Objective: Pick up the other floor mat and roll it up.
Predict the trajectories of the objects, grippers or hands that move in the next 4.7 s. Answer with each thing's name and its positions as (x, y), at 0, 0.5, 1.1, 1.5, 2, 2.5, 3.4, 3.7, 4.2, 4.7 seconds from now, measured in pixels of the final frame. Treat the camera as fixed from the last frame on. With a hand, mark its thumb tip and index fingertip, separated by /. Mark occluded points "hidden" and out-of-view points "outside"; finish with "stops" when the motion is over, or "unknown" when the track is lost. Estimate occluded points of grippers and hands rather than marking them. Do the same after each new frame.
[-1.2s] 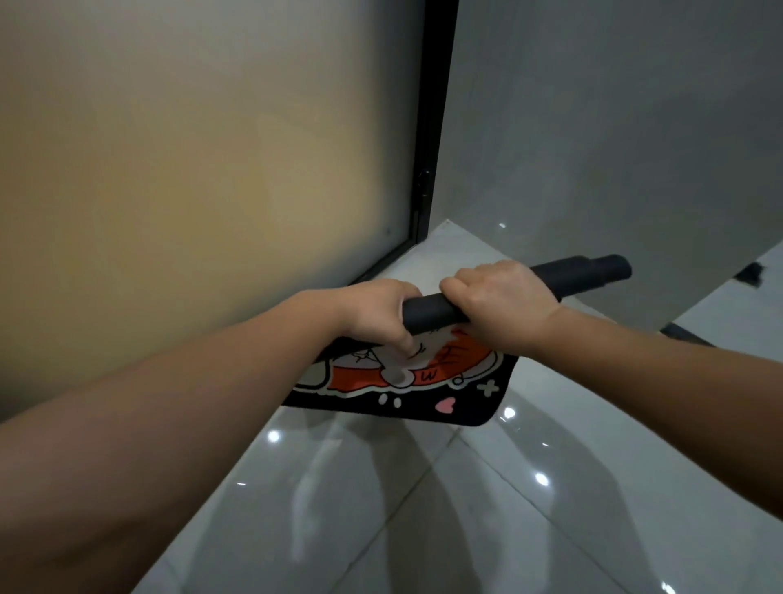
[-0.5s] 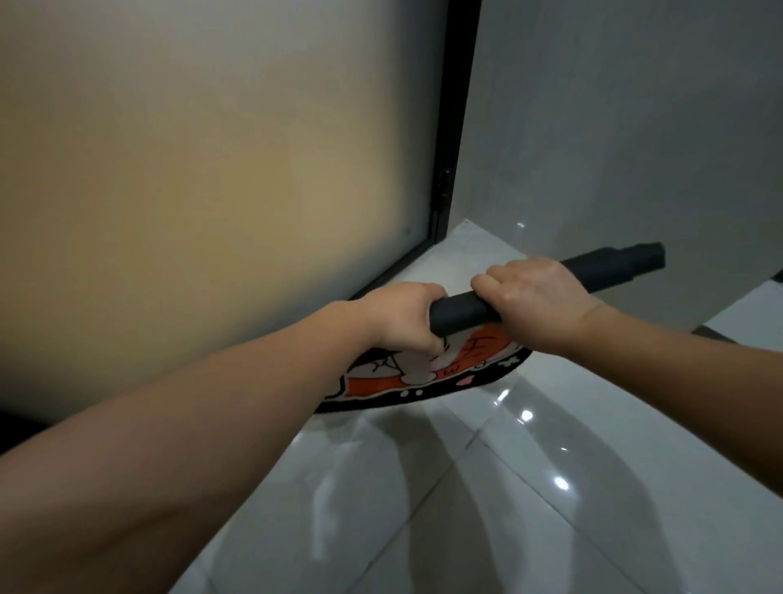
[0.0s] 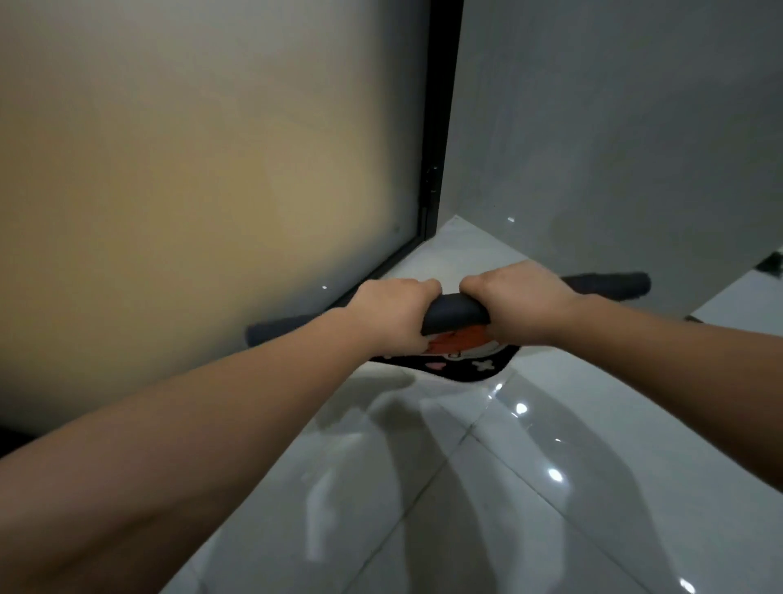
black floor mat with cartoon print: (449, 314) (444, 316) (443, 320) (445, 320) (449, 326) (450, 321) (421, 350) (367, 378) (239, 458) outside
left hand: (429, 337)/(431, 306) (422, 323)/(428, 299) (423, 332)/(430, 303) (438, 349)/(432, 319) (446, 361)/(443, 316) (430, 359)/(439, 312) (420, 381)/(409, 351) (364, 415)/(352, 382) (237, 478)/(230, 449) outside
right hand: (479, 317)/(472, 303) (469, 347)/(465, 319) (475, 345)/(465, 317) (480, 316)/(463, 296) (484, 314)/(467, 299) (484, 319)/(471, 303) (449, 355)/(428, 337) (402, 390)/(372, 375) (280, 456)/(263, 438) outside/(127, 580)

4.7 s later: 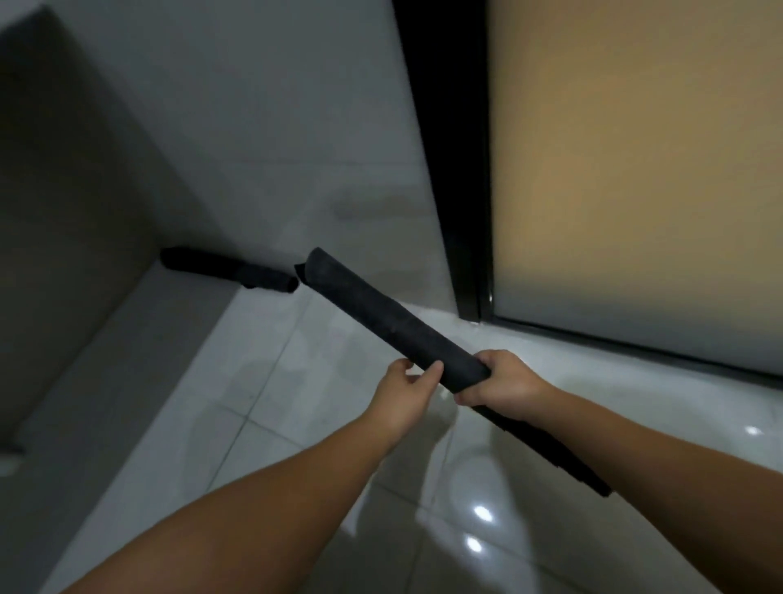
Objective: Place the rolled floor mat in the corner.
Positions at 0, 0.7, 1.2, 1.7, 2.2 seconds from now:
black floor mat with cartoon print: (443, 360) (233, 279) (225, 293) (219, 290) (210, 283)
left hand: (441, 361)/(419, 360) (252, 283)/(247, 287) (229, 289)/(218, 305) (228, 292)/(214, 295) (228, 287)/(210, 286)
right hand: (456, 404)/(461, 383) (303, 340)/(296, 296) (300, 312)/(278, 297) (277, 311)/(263, 302) (285, 320)/(273, 304)

